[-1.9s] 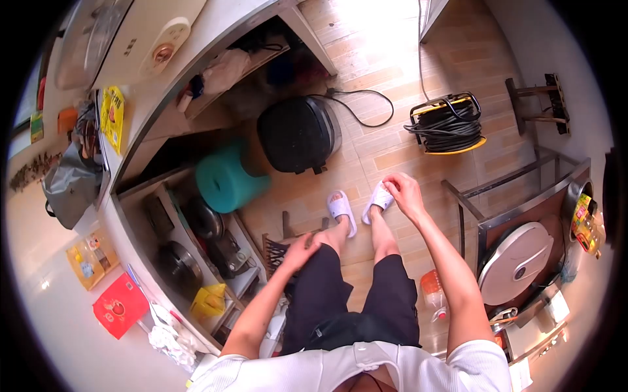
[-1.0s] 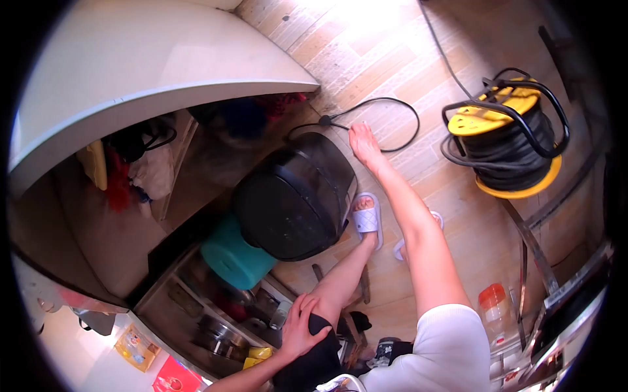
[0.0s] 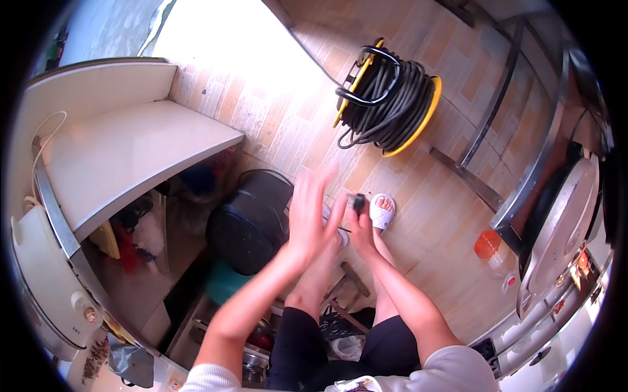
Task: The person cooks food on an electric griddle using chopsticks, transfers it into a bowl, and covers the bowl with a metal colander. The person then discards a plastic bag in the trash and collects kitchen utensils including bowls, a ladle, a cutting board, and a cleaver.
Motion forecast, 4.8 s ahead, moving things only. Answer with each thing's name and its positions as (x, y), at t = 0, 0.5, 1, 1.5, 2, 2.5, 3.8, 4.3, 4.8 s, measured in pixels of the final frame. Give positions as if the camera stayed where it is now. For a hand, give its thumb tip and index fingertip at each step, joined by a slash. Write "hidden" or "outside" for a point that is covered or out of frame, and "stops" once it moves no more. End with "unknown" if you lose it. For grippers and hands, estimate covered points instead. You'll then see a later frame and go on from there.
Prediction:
yellow cable reel: (389, 100) (356, 86) (341, 79) (343, 80) (348, 83) (358, 85) (396, 97) (385, 102) (385, 102)
black power plug with cord: (358, 203) (416, 152) (387, 112) (377, 101) (381, 103) (388, 107) hidden hidden hidden
left hand: (351, 209)/(334, 172) (343, 47)/(329, 46) (296, 25)/(288, 34) (305, 27)/(297, 37) (314, 33)/(302, 37) (336, 37)/(319, 38) (396, 128)/(385, 98) (356, 215)/(351, 190) (330, 354)/(320, 337)
right hand: (349, 208)/(354, 193) (417, 154)/(402, 151) (383, 114)/(380, 112) (370, 102)/(370, 104) (375, 109)/(383, 107) (388, 120)/(389, 107) (422, 298)/(418, 290) (418, 351)/(414, 344) (406, 248)/(403, 223)

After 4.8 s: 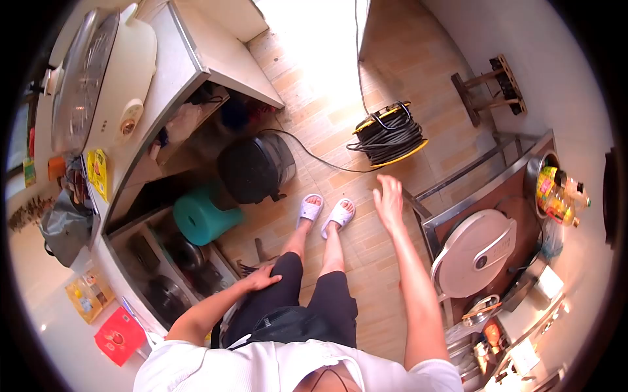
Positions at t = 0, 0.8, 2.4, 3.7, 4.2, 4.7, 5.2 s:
yellow cable reel: (390, 135) (336, 132) (359, 151) stops
electric griddle lid: (475, 253) (475, 253) (475, 253) (541, 243) (537, 247) stops
pair of wooden chopsticks: (483, 310) (483, 310) (483, 310) (454, 318) (462, 289) (469, 289) (462, 283)
left hand: (282, 275)/(275, 263) (278, 288)/(270, 282) (429, 312)/(445, 308) (579, 290)/(589, 281) (375, 289)/(379, 284) (436, 274)/(441, 270) (482, 257)/(486, 259)
right hand: (377, 192)/(382, 176) (321, 122)/(333, 123) (474, 330)/(479, 325) (453, 338)/(451, 331) (450, 316)/(452, 309) (456, 305)/(461, 304) (444, 308)/(449, 306)

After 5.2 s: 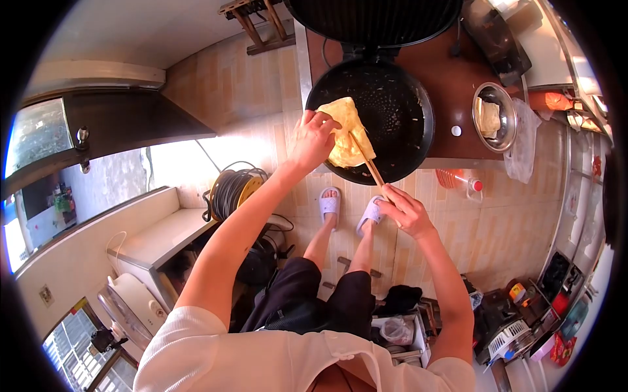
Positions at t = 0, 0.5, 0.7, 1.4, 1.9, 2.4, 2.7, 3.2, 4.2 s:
pair of wooden chopsticks: (370, 165) (399, 138) (399, 117) (402, 177) (408, 155) (414, 141) (400, 167) (370, 181) (402, 166)
yellow egg pancake: (347, 133) (350, 116) (356, 106) (368, 124) (369, 110) (369, 124) (356, 142) (358, 146) (352, 141)
left hand: (330, 133)/(337, 127) (306, 185)/(311, 176) (308, 194)/(312, 187) (304, 203)/(310, 196) (314, 196)/(319, 189) (322, 189)/(328, 183) (323, 155)/(327, 142) (341, 168)/(342, 164) (319, 238)/(323, 230)
right hand: (387, 207)/(385, 201) (431, 162)/(418, 154) (436, 139)/(426, 136) (428, 184)/(418, 185) (439, 177)/(429, 176) (450, 168)/(439, 164) (433, 179)/(423, 179) (387, 221)/(385, 216) (433, 193)/(422, 190)

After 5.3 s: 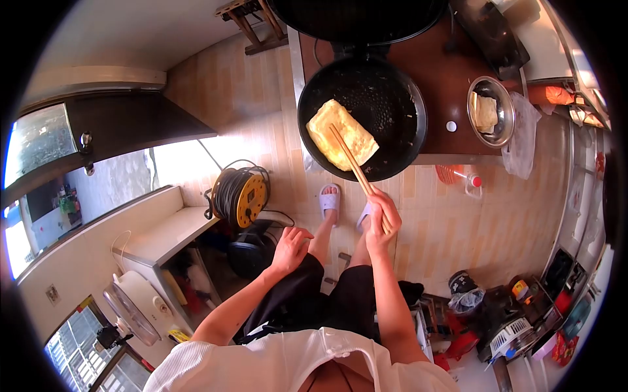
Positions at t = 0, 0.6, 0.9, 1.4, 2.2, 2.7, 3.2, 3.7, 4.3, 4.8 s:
pair of wooden chopsticks: (355, 169) (384, 170) (392, 186) (380, 181) (390, 159) (376, 125) (428, 138) (518, 145) (516, 142) (541, 151)
yellow egg pancake: (341, 135) (342, 135) (342, 135) (345, 136) (342, 136) (339, 136) (398, 125) (508, 131) (502, 131) (516, 132)
left hand: (306, 242)/(310, 236) (306, 243)/(309, 237) (307, 242)/(310, 237) (310, 244)/(313, 239) (306, 243)/(310, 239) (305, 247)/(307, 242) (310, 243)/(312, 240) (396, 239)/(396, 237) (461, 174)/(460, 170) (466, 110)/(460, 100)
right hand: (374, 199)/(370, 194) (395, 202)/(390, 196) (407, 219)/(402, 213) (402, 211)/(395, 205) (416, 169)/(403, 167) (409, 100)/(401, 108) (480, 146)/(469, 147) (544, 168)/(538, 165) (542, 159)/(536, 157) (561, 154)/(554, 154)

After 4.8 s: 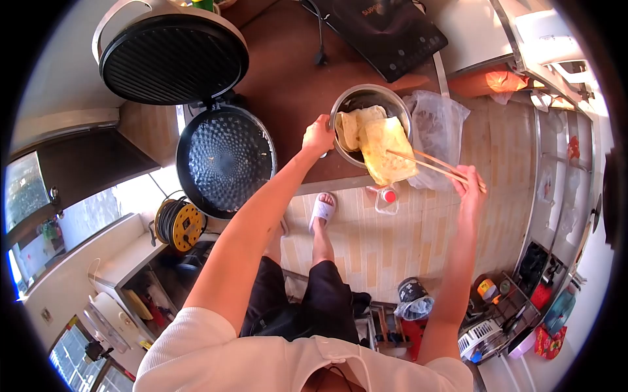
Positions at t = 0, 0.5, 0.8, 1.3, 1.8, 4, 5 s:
electric griddle lid: (174, 58) (174, 58) (174, 58) (174, 58) (174, 58) (175, 81) (200, 165)
pair of wooden chopsticks: (436, 167) (379, 184) (367, 175) (380, 161) (398, 187) (375, 195) (353, 183)
yellow egg pancake: (388, 150) (386, 148) (386, 148) (368, 156) (365, 145) stops
pale folded pancake: (355, 125) (355, 125) (351, 121) (356, 108) (342, 110) stops
left hand: (331, 132)/(328, 121) (332, 144)/(327, 130) (333, 147)/(326, 132) (333, 146)/(327, 133) (330, 144)/(325, 133) (97, 64)/(101, 64) (160, 253)/(153, 236)
right hand: (472, 167)/(461, 167) (385, 199)/(384, 192) (379, 195)/(377, 189) (414, 192)/(401, 187) (429, 220)/(415, 212) (409, 244)/(397, 233) (386, 230)/(377, 220)

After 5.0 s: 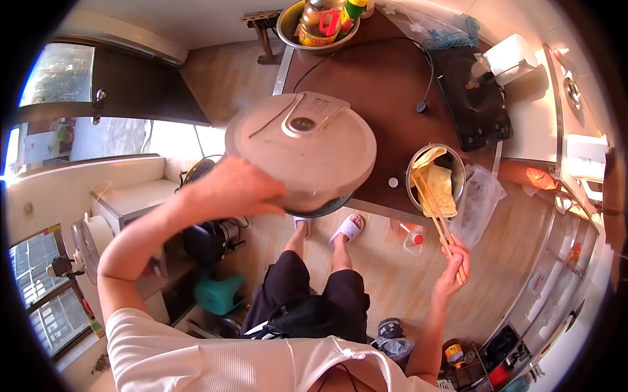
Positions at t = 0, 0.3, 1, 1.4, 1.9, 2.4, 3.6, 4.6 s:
electric griddle lid: (302, 147) (315, 66) (333, 56) (327, 53) stops
pair of wooden chopsticks: (438, 218) (442, 220) (466, 188) (461, 172) (450, 168) (447, 180) stops
small white bottle cap: (394, 182) (394, 182) (394, 182) (394, 182) hidden hidden (400, 351) (421, 282)
left hand: (276, 213)/(275, 193) outside (403, 11)/outside (414, 192)/(409, 194) (404, 169)/(396, 168) (394, 189)/(391, 179) (297, 313)/(290, 296) (314, 285)/(310, 265)
right hand: (460, 254)/(450, 248) (464, 258)/(454, 251) (452, 218)/(458, 211) (460, 210)/(463, 203) (446, 211)/(450, 197) (442, 248)/(456, 235) (407, 368)/(411, 356) (440, 285)/(419, 280)

